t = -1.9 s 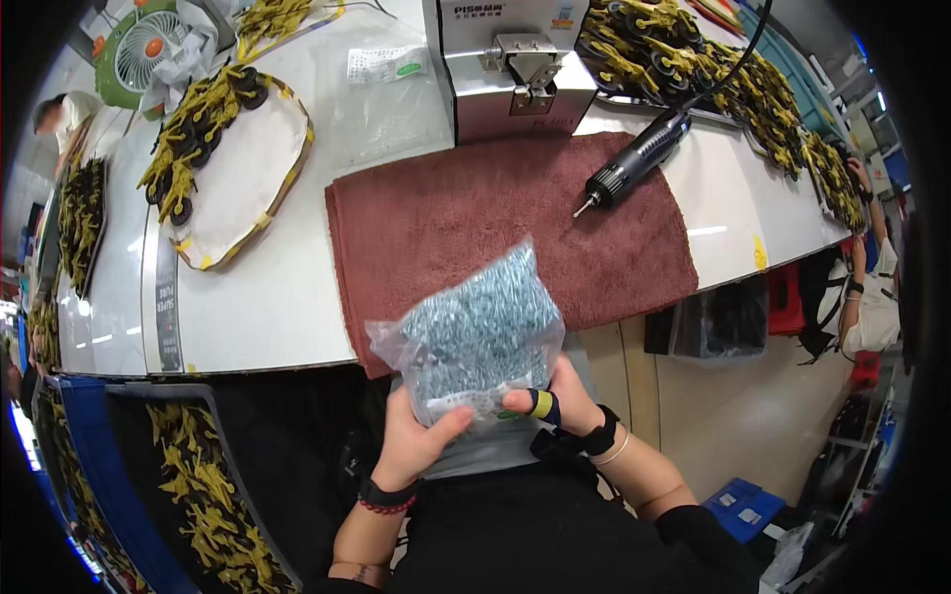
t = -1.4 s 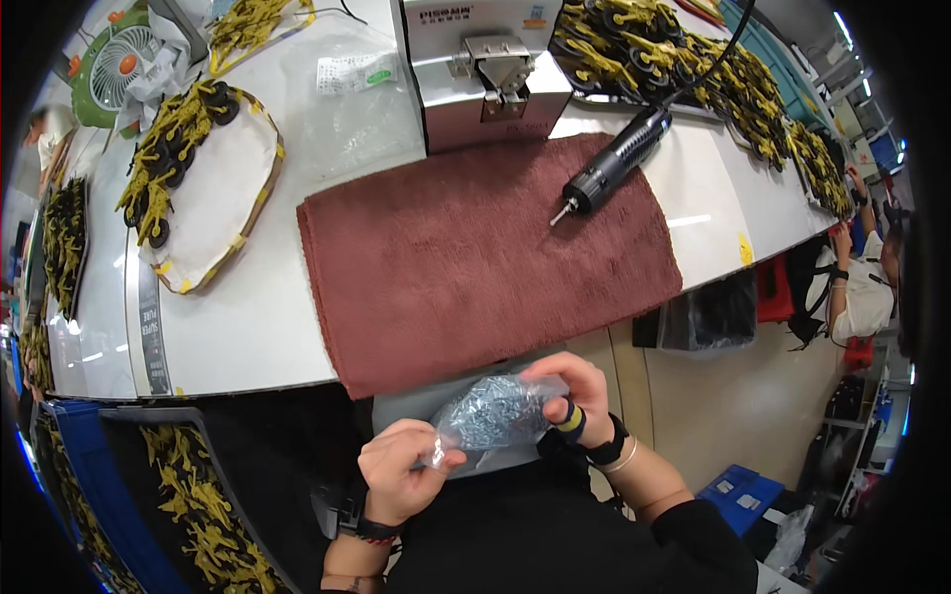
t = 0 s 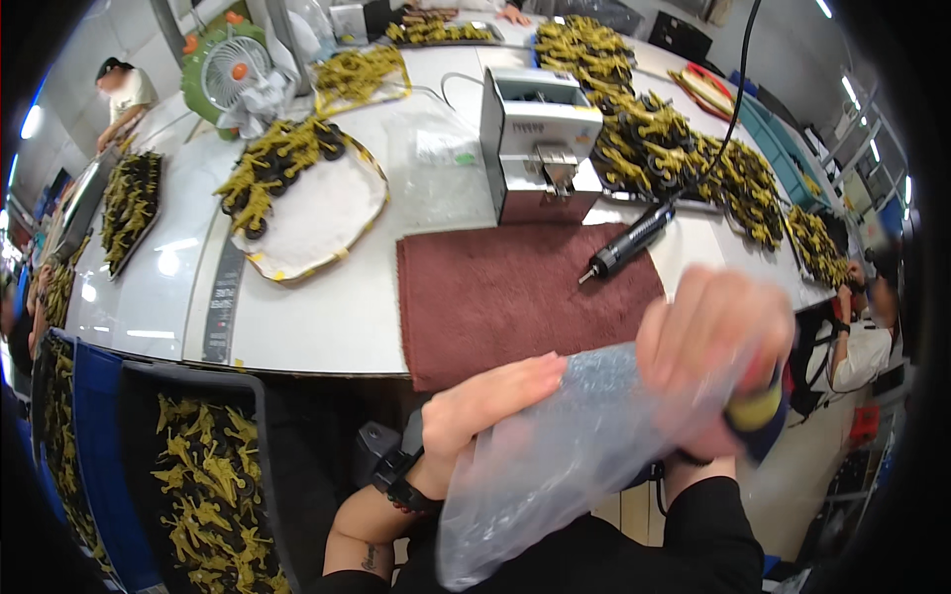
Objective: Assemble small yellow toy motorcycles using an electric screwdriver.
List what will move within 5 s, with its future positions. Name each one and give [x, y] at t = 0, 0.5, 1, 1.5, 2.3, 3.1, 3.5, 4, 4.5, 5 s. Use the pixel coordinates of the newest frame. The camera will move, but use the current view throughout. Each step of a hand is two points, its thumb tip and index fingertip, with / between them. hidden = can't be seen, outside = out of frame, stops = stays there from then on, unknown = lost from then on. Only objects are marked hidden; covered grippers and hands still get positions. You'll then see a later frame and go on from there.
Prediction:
clear plastic bag of screws: [580, 431] [462, 252] [464, 238] [417, 80] [440, 128] stops
left hand: [542, 440]/[547, 380] [414, 198]/[446, 209] [368, 155]/[388, 195] outside/[355, 18] [441, 80]/[438, 101] [412, 73]/[424, 78] [381, 108]/[404, 107] [324, 115]/[322, 99] [260, 196]/[224, 168] [252, 220]/[222, 182]
right hand: [770, 358]/[699, 360] [558, 171]/[525, 183] [636, 316]/[615, 315] [687, 329]/[674, 340] [678, 329]/[663, 340] [678, 337]/[663, 344] [680, 345]/[667, 350] [681, 342]/[667, 346] stops

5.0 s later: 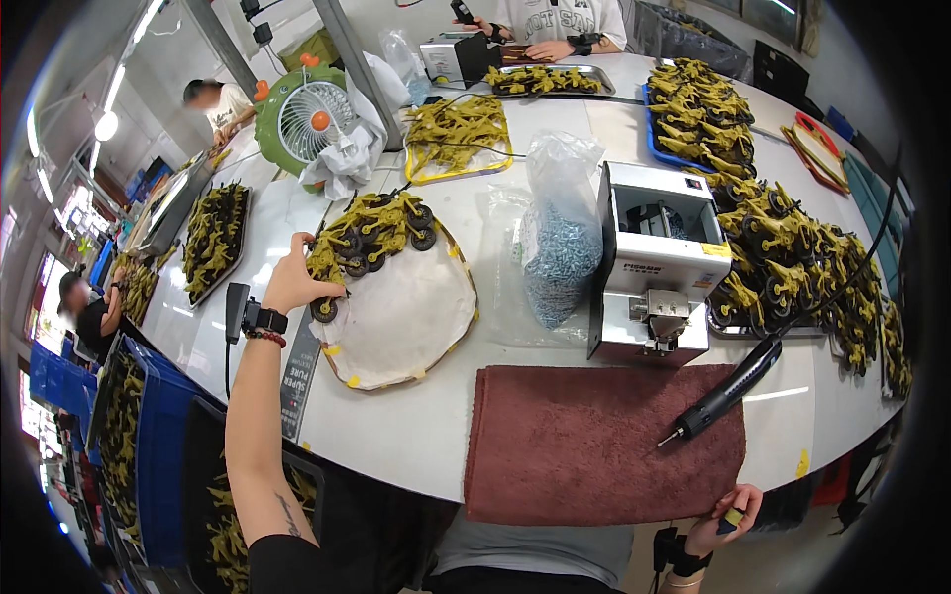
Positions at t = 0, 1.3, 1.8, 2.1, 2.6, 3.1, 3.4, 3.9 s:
black electric screwdriver: [728, 389] [728, 389] [728, 389] [728, 389] [728, 389] [729, 391] [754, 400] [814, 457]
yellow toy motorcycle: hidden [378, 276] [381, 267] [375, 258] [637, 395] [667, 403] stops
yellow toy motorcycle: hidden [371, 298] [374, 291] [362, 279] [604, 406] [538, 397] [575, 409] [575, 386]
yellow toy motorcycle: hidden [363, 319] [365, 315] [357, 315] [590, 441] [548, 433] [563, 435] [560, 428]
left hand: [342, 292]/[312, 241] [379, 339]/[361, 280] [394, 320]/[362, 280] [374, 301]/[356, 270] [603, 449]/[608, 398] [551, 450]/[554, 393] [568, 443]/[566, 393] [563, 446]/[579, 353]
right hand: [750, 491]/[735, 494] [748, 497]/[734, 499] [745, 498]/[733, 496] [740, 502]/[729, 500] [736, 492]/[730, 491] [720, 404]/[729, 373] [746, 416]/[750, 398] [802, 481]/[861, 427]

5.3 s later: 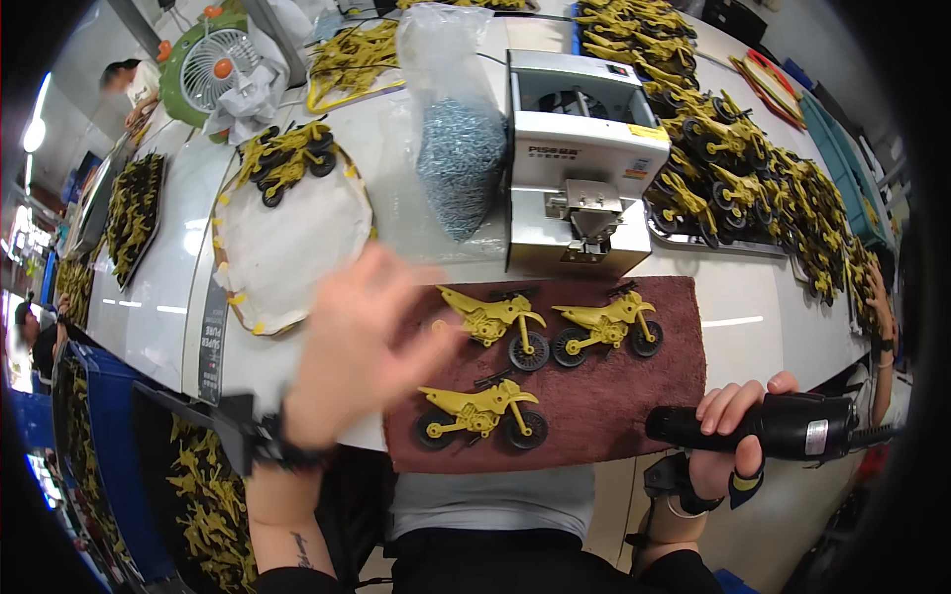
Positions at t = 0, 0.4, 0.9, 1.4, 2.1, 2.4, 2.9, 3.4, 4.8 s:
black electric screwdriver: [755, 426] [750, 442] [756, 427] [803, 430] [734, 166] [717, 154] [760, 307] [741, 337] [772, 281]
yellow toy motorcycle: hidden [282, 159] [605, 404] stops
left hand: [448, 323]/[434, 279] [298, 164]/[290, 128] [566, 441]/[616, 365] [601, 357]/[607, 311] [597, 352]/[583, 318] [598, 353]/[583, 322] [595, 351]/[602, 308] stops
right hand: [752, 443]/[778, 372] [756, 452]/[776, 395] [780, 453]/[789, 386] [837, 450]/[845, 376] [748, 79]/[730, 63] [700, 90]/[693, 75] [751, 292]/[768, 266] [698, 326]/[738, 300] [768, 256]/[779, 248]

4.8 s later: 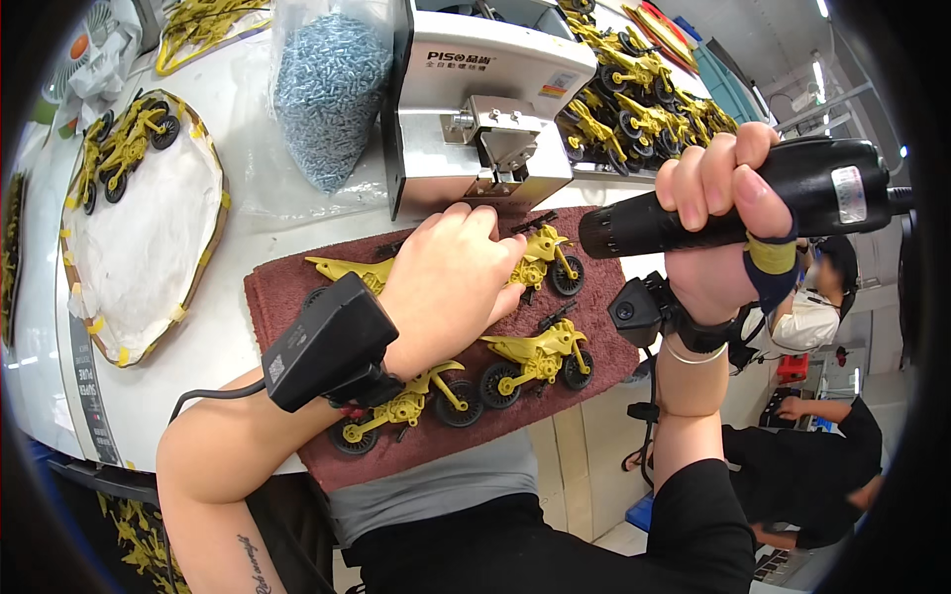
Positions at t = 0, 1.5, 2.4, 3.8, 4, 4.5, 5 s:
black electric screwdriver: [731, 202] [726, 96] [739, 247] [763, 104] [704, 62] [700, 176] [672, 241]
left hand: [510, 288]/[515, 245] [511, 285]/[494, 264] [508, 284]/[515, 244] [587, 386]/[566, 276] [583, 388]/[565, 280] [586, 382]/[565, 278] [605, 362]/[583, 276]
right hand: [747, 175]/[747, 168] [777, 10]/[754, 9] [738, 233]/[744, 218] [830, 66]/[808, 52] outside [738, 158]/[722, 128] [681, 254]/[688, 197]

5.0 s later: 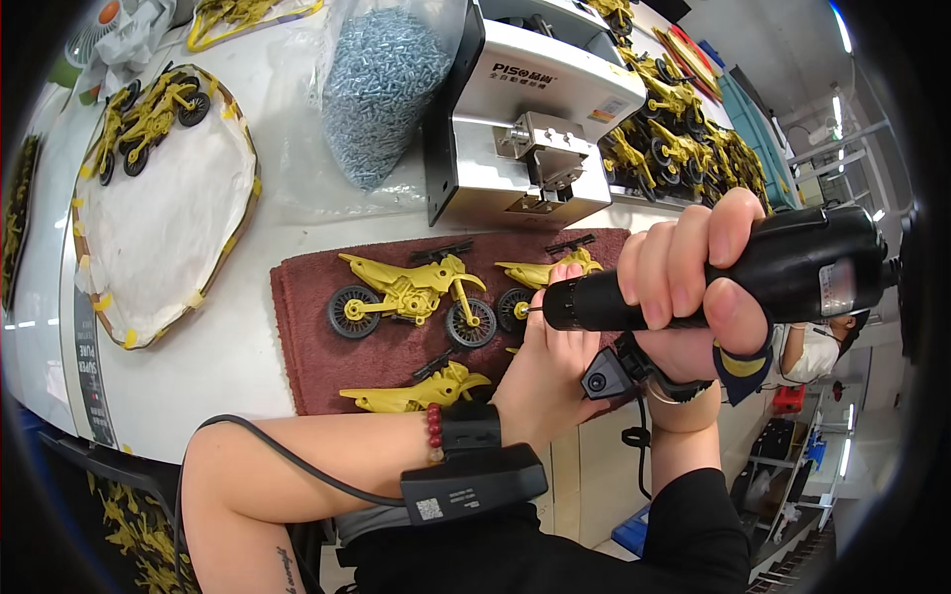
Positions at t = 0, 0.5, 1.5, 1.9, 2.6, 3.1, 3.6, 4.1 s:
black electric screwdriver: [713, 279] [703, 283] [727, 124] [715, 208] [697, 208] [727, 114] [763, 390] [721, 423]
left hand: [620, 382]/[609, 299] [620, 388]/[614, 316] [600, 390]/[592, 300] [596, 394]/[586, 298] [598, 388]/[588, 301] [578, 396]/[569, 331] [542, 398]/[551, 356] [540, 392]/[554, 349]
right hand: [723, 293]/[728, 240] [684, 304]/[711, 251] [764, 86]/[755, 84] [729, 198]/[728, 167] [671, 202]/[682, 176] [762, 60]/[742, 53] [793, 428]/[807, 375] [708, 466]/[738, 423]

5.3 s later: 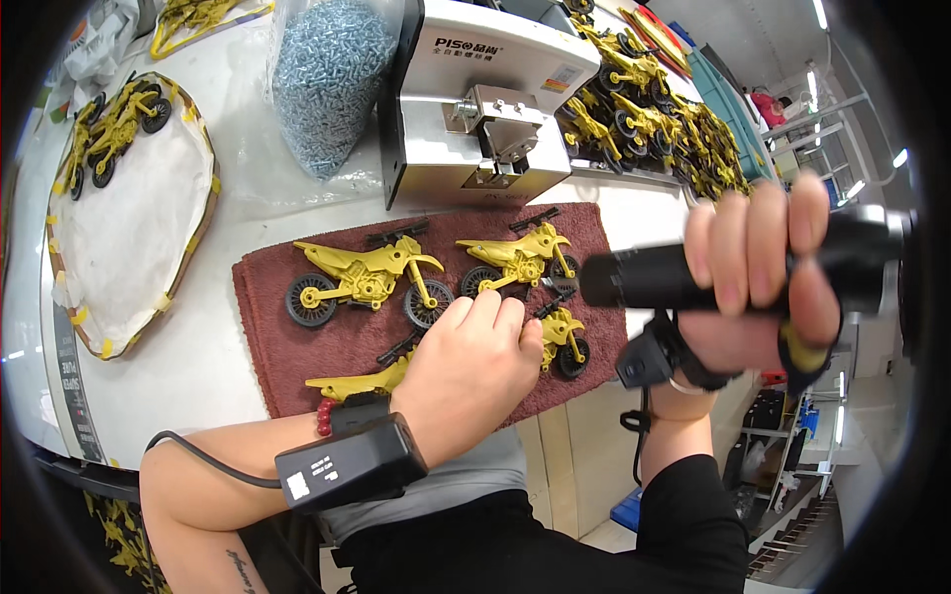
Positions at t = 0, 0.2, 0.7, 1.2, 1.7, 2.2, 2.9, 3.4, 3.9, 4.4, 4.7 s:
black electric screwdriver: [736, 270] [753, 351] [720, 343] [747, 274] [706, 82] [752, 372] [729, 382] [780, 333] [695, 105] [699, 316] [679, 400]
left hand: [518, 372]/[529, 325] [521, 372]/[534, 326] [517, 371]/[529, 326] [525, 367]/[535, 319] [521, 370]/[537, 321] [517, 369]/[529, 321] [515, 369]/[530, 321] [526, 374]/[537, 322] [574, 366]/[596, 319] [576, 367]/[582, 318] [579, 362]/[583, 312]
right hand: [810, 285]/[808, 239] [791, 377]/[795, 329] [728, 376]/[735, 321] [845, 343]/[860, 262] [727, 6]/[711, 3] [776, 399]/[787, 359] [721, 430]/[751, 371] [842, 369]/[856, 296] unknown

